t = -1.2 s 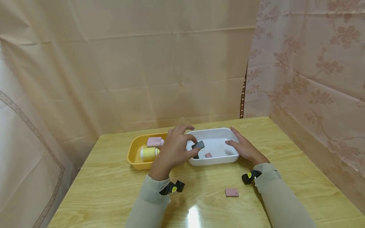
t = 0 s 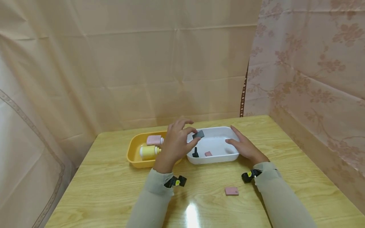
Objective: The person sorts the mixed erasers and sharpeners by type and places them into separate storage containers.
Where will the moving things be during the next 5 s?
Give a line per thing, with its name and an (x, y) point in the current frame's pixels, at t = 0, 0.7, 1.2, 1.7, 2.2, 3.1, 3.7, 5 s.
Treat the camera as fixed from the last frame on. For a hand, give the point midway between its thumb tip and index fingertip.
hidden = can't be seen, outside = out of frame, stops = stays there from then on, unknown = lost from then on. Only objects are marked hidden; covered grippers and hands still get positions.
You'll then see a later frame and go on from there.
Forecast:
gray rectangular eraser: (198, 135) (198, 135) (199, 138) (199, 140) (199, 141) (200, 148) stops
left hand: (199, 137) (199, 136) (200, 138) (200, 140) (200, 142) (200, 143) (202, 145) (230, 171)

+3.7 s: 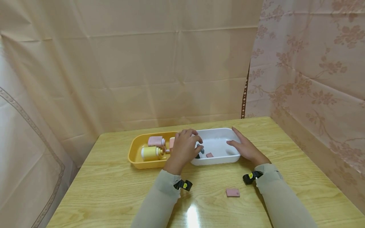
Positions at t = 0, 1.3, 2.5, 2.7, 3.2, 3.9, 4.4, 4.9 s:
left hand: (203, 146) (231, 172) (238, 190) (237, 190) (236, 193) stops

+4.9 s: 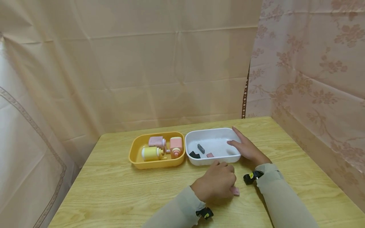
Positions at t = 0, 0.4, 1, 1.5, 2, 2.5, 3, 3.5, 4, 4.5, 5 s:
pink rectangular eraser: (235, 191) (234, 188) (233, 181) (230, 175) (226, 168) (223, 164) (221, 161) (217, 156) (215, 153) (213, 150) (212, 149)
left hand: (234, 192) (233, 189) (233, 184) (229, 177) (226, 170) (223, 166) (222, 164) (218, 159) (215, 153) (213, 151) (211, 150)

